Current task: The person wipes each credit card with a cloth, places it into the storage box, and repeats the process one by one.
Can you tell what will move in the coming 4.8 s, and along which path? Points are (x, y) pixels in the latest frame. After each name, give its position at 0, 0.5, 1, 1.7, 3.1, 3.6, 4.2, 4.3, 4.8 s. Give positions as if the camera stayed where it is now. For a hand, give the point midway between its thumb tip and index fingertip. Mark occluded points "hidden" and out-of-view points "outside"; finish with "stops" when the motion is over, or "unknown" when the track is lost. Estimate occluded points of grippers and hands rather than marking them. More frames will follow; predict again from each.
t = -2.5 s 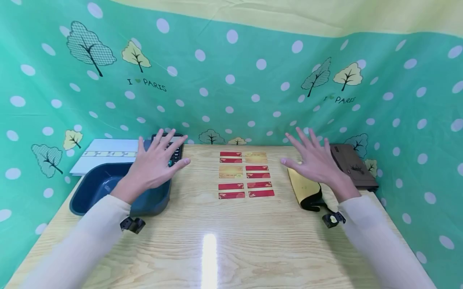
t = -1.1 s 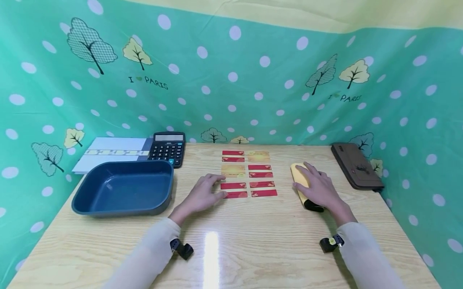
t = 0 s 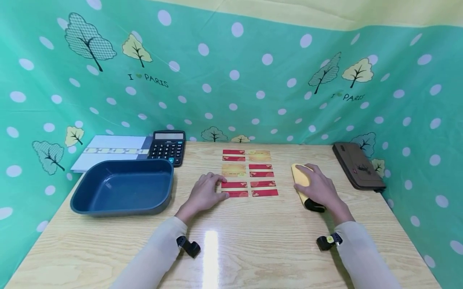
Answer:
yellow and black cloth: (305, 185) (300, 182) (284, 171) (263, 171) (251, 175) (250, 178) (249, 178) (250, 178) (260, 171)
red credit card with gold stripe: (234, 189) (234, 188) (232, 174) (235, 161) (233, 162) (233, 163) (233, 164) (233, 163) (237, 160)
left hand: (224, 190) (224, 189) (222, 173) (221, 159) (225, 159) (229, 160) (229, 160) (228, 160) (222, 155)
right hand: (295, 176) (292, 171) (277, 160) (255, 161) (241, 166) (238, 168) (238, 168) (239, 168) (250, 160)

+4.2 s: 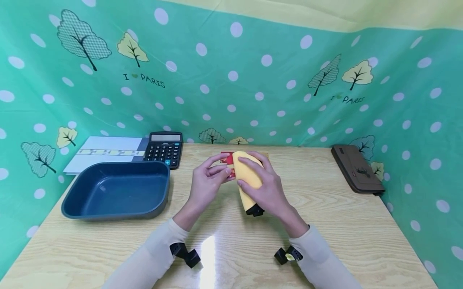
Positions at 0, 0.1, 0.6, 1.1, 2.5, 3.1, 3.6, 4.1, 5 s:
yellow and black cloth: (247, 181) (248, 181) (259, 174) (267, 170) (269, 170) (268, 170) (262, 174) (258, 176) (247, 185)
red credit card with gold stripe: (231, 167) (231, 166) (235, 162) (232, 160) (228, 153) (229, 156) (231, 160) (234, 162) (229, 167)
left hand: (227, 163) (226, 162) (220, 158) (216, 159) (213, 156) (212, 155) (215, 157) (219, 159) (226, 163)
right hand: (236, 171) (237, 171) (249, 163) (257, 158) (260, 157) (258, 158) (252, 161) (248, 165) (234, 175)

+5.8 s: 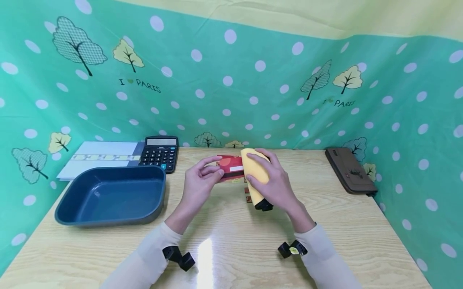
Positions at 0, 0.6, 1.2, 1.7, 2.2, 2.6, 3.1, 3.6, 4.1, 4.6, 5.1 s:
yellow and black cloth: (256, 177) (270, 174) (281, 173) (281, 172) (281, 174) (281, 173) stops
red credit card with gold stripe: (231, 167) (219, 160) (155, 165) (136, 179) (139, 190) (139, 189) (139, 195) stops
left hand: (219, 165) (199, 156) (130, 161) (114, 176) (118, 182) (118, 181) (116, 182) (158, 174) (212, 179) (217, 173) (217, 176)
right hand: (245, 167) (260, 162) (273, 159) (273, 160) (273, 160) (273, 161) stops

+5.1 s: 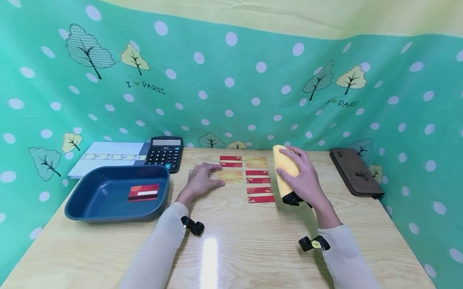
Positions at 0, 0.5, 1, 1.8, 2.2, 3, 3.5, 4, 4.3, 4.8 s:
yellow and black cloth: (286, 173) (286, 174) (285, 174) (280, 174) (274, 177) (262, 183) (258, 181) (252, 184) (249, 187) (246, 190)
gold credit card: (231, 176) (231, 176) (227, 176) (230, 164) (230, 166) (234, 167) (234, 166) (232, 168) (230, 170) (229, 171)
left hand: (220, 176) (220, 178) (217, 177) (218, 165) (216, 167) (221, 166) (223, 165) (226, 167) stops
right hand: (278, 160) (278, 161) (276, 161) (272, 162) (265, 165) (252, 172) (248, 170) (241, 174) (237, 177) (234, 179)

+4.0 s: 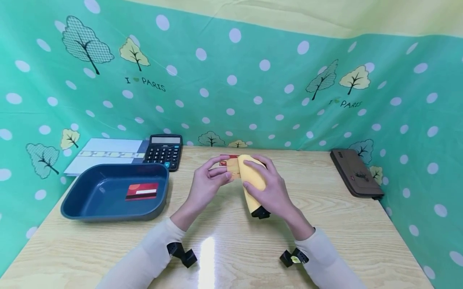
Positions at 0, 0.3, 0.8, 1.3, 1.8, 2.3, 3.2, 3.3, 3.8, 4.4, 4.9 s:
yellow and black cloth: (253, 185) (250, 188) (247, 190) (257, 183) (269, 176) (272, 175) (272, 176) (272, 176) (271, 176) (271, 176) (265, 179)
left hand: (227, 167) (228, 168) (228, 170) (226, 168) (220, 164) (220, 167) (216, 164) stops
right hand: (242, 174) (238, 177) (235, 179) (246, 170) (259, 163) (263, 162) (263, 162) (263, 162) (263, 163) (262, 163) (255, 168)

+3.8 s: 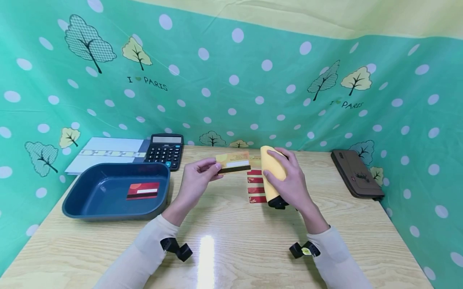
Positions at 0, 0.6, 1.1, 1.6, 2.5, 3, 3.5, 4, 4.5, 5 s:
yellow and black cloth: (273, 176) (273, 176) (266, 179) (261, 183) (252, 191) (253, 189) (265, 180) (270, 177) stops
gold credit card: (233, 162) (234, 165) (235, 165) (236, 166) (233, 172) (235, 174) (241, 171) (233, 168) (189, 164) (149, 172)
left hand: (216, 163) (219, 163) (219, 164) (223, 166) (229, 171) (230, 172) (228, 170) (215, 165) (170, 158) (127, 165)
right hand: (264, 163) (264, 163) (256, 167) (250, 171) (239, 180) (241, 177) (255, 167) (260, 165) stops

